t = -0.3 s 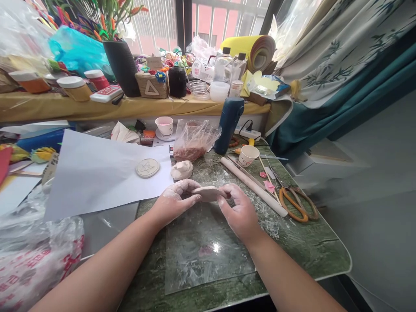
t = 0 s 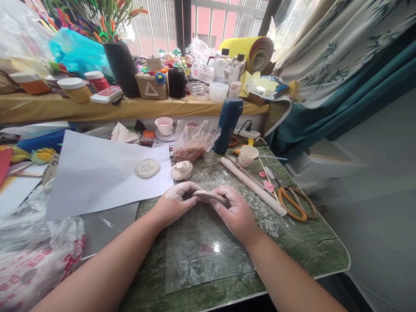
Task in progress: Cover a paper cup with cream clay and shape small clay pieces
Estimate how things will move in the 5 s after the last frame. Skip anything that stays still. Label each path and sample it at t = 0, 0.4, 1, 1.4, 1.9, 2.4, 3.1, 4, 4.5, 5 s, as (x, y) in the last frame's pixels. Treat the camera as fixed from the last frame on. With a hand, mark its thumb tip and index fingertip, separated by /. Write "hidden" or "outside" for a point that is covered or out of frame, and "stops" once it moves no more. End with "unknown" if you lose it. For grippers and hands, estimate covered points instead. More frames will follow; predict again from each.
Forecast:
flat cream clay slab: (210, 197) (207, 197) (200, 192) (200, 191) (198, 194) (198, 192) (197, 187) (203, 207) (198, 222) (197, 220)
left hand: (199, 198)/(202, 194) (202, 201)/(204, 193) (197, 194)/(198, 188) (197, 191)/(197, 186) (196, 193)/(196, 187) (196, 192)/(194, 187) (194, 186)/(187, 183) (202, 203)/(196, 196) (196, 219)/(197, 207) (196, 217)/(197, 206)
right hand: (213, 202)/(210, 198) (210, 202)/(206, 200) (214, 201)/(210, 195) (209, 205)/(206, 197) (208, 206)/(205, 197) (212, 205)/(206, 197) (211, 204)/(214, 188) (219, 175)/(219, 176) (174, 171)/(183, 166) (172, 167)/(178, 164)

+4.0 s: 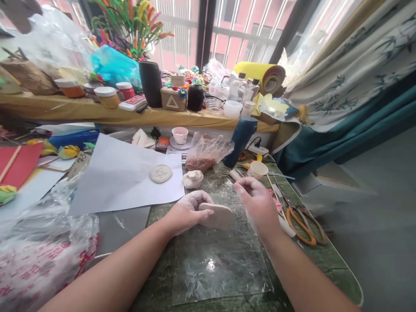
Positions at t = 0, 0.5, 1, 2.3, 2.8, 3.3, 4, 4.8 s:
flat cream clay slab: (216, 217) (212, 230) (211, 228) (214, 222) (210, 212) (216, 197) (209, 198) (209, 198)
left hand: (217, 212)/(209, 205) (211, 227)/(210, 215) (211, 225)/(210, 214) (213, 218)/(209, 210) (209, 207)/(204, 200) (209, 198)/(204, 189) (210, 203)/(209, 193) (207, 201)/(207, 194)
right hand: (233, 187)/(232, 187) (187, 178)/(195, 174) (187, 174)/(191, 171) (228, 176)/(227, 177) (198, 181)/(197, 169) (221, 199)/(219, 196) (215, 208)/(214, 200) (223, 206)/(219, 198)

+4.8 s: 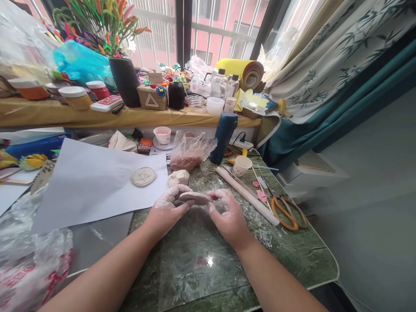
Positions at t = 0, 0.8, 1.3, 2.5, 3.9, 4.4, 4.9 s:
flat cream clay slab: (195, 198) (195, 200) (195, 203) (196, 206) (198, 203) (200, 204) (205, 205)
left hand: (193, 201)/(193, 195) (195, 203)/(195, 198) (199, 204)/(199, 202) (201, 210)/(204, 204) (197, 202)/(194, 196) (198, 205)/(198, 198) (199, 207)/(199, 201)
right hand: (209, 205)/(205, 197) (206, 207)/(201, 201) (204, 208)/(199, 209) (203, 211)/(200, 208) (201, 212)/(203, 213) (203, 209)/(204, 213) (201, 210)/(201, 206)

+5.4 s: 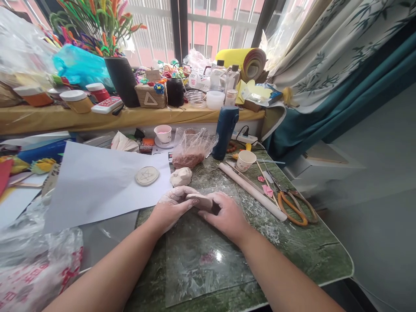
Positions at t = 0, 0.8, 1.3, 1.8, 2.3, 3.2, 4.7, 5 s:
left hand: (199, 200)/(197, 196) (197, 199)/(195, 185) (198, 199)/(197, 193) (199, 201)/(198, 195) (199, 198)/(195, 190) (200, 205)/(198, 199) stops

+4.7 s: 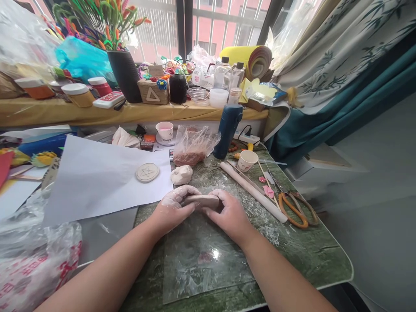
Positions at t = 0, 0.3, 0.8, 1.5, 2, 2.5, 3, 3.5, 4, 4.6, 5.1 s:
flat cream clay slab: (202, 201) (201, 202) (198, 198) (203, 202) (207, 196) (207, 196) (206, 199) (221, 183) (177, 196) (228, 202) (264, 180)
left hand: (199, 204)/(200, 196) (200, 204)/(200, 199) (198, 200)/(194, 191) (200, 200)/(199, 196) (200, 201)/(199, 193) (202, 203)/(200, 194) (202, 201)/(199, 196) (190, 185)/(194, 178) (154, 178)/(184, 170) (172, 180)/(191, 181) (178, 180)/(190, 188)
right hand: (204, 209)/(207, 203) (203, 209)/(205, 201) (204, 208)/(205, 208) (206, 207)/(208, 206) (209, 205)/(210, 206) (207, 205)/(205, 196) (209, 199)/(204, 190) (236, 184)/(227, 170) (217, 194)/(214, 178) (244, 184)/(222, 180) (268, 177)/(243, 152)

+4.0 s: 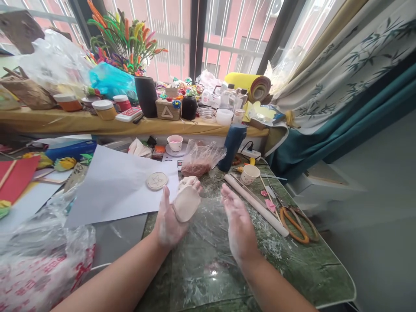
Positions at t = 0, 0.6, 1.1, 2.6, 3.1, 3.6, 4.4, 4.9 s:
flat cream clay slab: (187, 204) (233, 213) (267, 192) (216, 228) stops
white paper cup with pinkish interior: (175, 143) (175, 143) (175, 143) (175, 143) (172, 141) (174, 143) (176, 149) (171, 153)
left hand: (169, 186)/(194, 180) (185, 188)/(200, 191) (189, 189)/(199, 197) (179, 150)/(178, 148) (180, 147)/(169, 135) unknown
right hand: (225, 204)/(222, 189) (248, 196)/(229, 191) (271, 189)/(249, 168) (243, 205)/(238, 201) (241, 205)/(236, 203) (241, 206)/(236, 204) (242, 209)/(236, 207) (240, 209)/(235, 208)

